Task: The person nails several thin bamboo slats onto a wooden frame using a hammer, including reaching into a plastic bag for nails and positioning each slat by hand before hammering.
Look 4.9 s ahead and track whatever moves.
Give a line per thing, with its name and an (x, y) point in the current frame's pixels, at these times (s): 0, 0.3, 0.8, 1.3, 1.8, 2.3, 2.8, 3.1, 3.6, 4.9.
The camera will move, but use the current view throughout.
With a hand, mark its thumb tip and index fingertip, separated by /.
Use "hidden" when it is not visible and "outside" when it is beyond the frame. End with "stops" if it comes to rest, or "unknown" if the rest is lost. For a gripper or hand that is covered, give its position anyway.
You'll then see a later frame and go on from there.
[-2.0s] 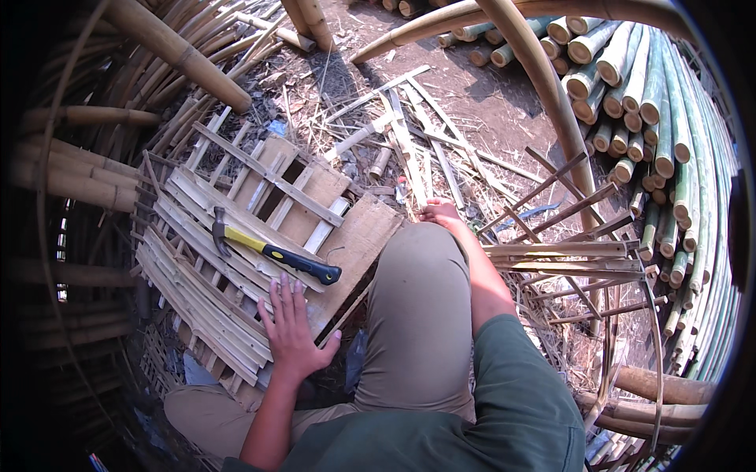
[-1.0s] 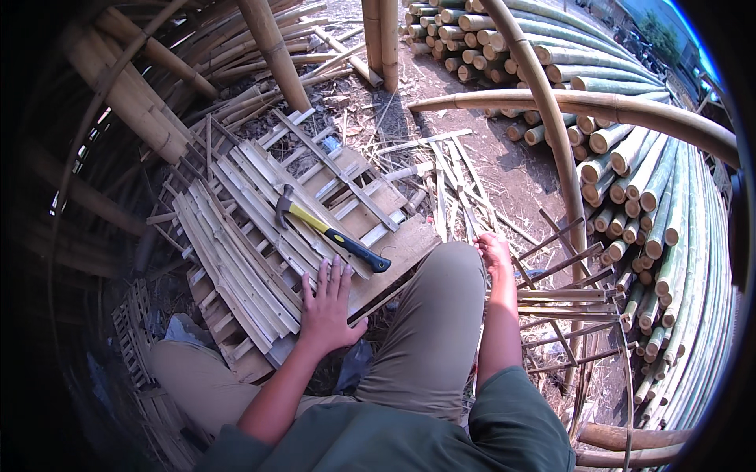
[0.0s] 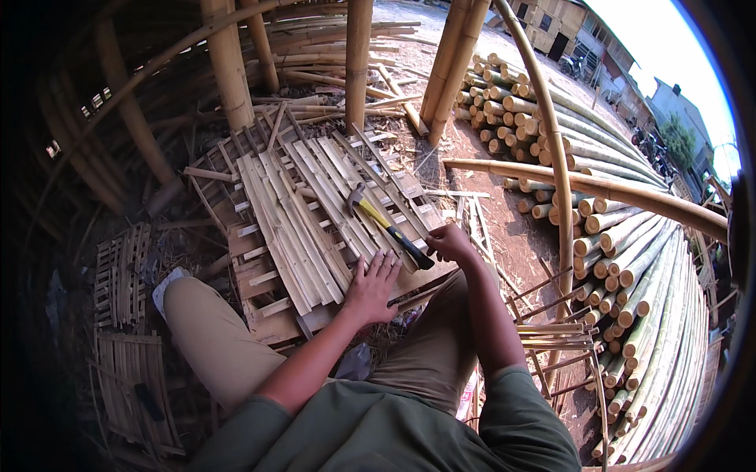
claw hammer with yellow and black handle: (387, 227) (387, 227) (385, 225) (383, 213) (388, 202) (414, 196) (412, 200) (410, 199) (416, 197) (388, 221)
slatted bamboo frame panel: (325, 218) (325, 218) (325, 218) (325, 218) (325, 218) (325, 218) (325, 218) (321, 219) (325, 221) (307, 222)
right hand: (428, 238)/(426, 242) (422, 245)/(431, 247) (393, 246)/(405, 241) (391, 232)/(396, 234) (387, 217)/(391, 223) (409, 213)/(417, 213) (412, 217)/(416, 217) (413, 218)/(417, 220) (418, 213)/(423, 217) (387, 241)/(392, 245)

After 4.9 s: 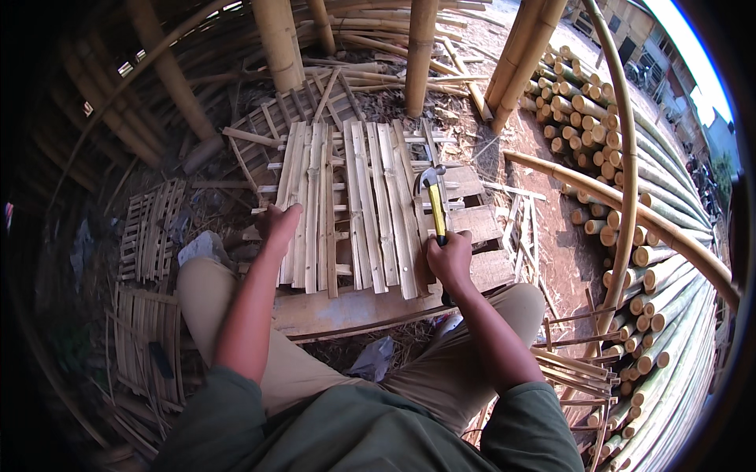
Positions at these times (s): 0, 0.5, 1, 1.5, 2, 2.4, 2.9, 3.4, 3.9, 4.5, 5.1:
claw hammer with yellow and black handle: (439, 224) (436, 219) (485, 211) (480, 226) (482, 243) stops
slatted bamboo frame panel: (351, 203) (355, 201) (355, 201) (355, 201) (355, 201) (355, 205) (356, 203) (365, 177) (377, 158) (375, 165) (383, 175)
left hand: (296, 208)/(282, 211) (389, 277)/(390, 240) unknown
right hand: (435, 239)/(439, 243) (442, 244)/(449, 244) (478, 226)/(488, 236) (477, 240)/(496, 244) (446, 216)/(452, 229) (443, 216)/(448, 230) (438, 217)/(448, 229) (451, 209)/(457, 220) (466, 207)/(470, 219) (467, 205)/(471, 219) (468, 229)/(469, 242)

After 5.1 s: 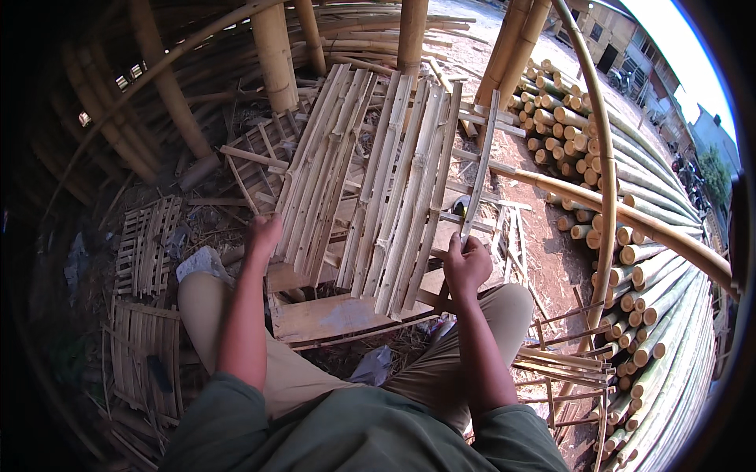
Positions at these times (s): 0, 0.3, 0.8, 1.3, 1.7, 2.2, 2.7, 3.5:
slatted bamboo frame panel: (373, 189) (363, 204) (365, 222) (364, 219) (364, 219) (364, 219) (364, 221) (368, 211)
left hand: (277, 215)/(272, 227) (260, 205)/(252, 215) (314, 232)/(287, 214) (395, 296)/(377, 249) (397, 299)/(382, 251) (395, 299)/(376, 248) (393, 303)/(358, 244) (390, 303)/(373, 241)
right hand: (456, 235)/(457, 247) (436, 256)/(438, 265) (427, 266)/(432, 273) (423, 262)/(442, 268) (453, 206)/(472, 204) (451, 207)/(462, 217) (455, 209)/(468, 218) (463, 198)/(470, 213)

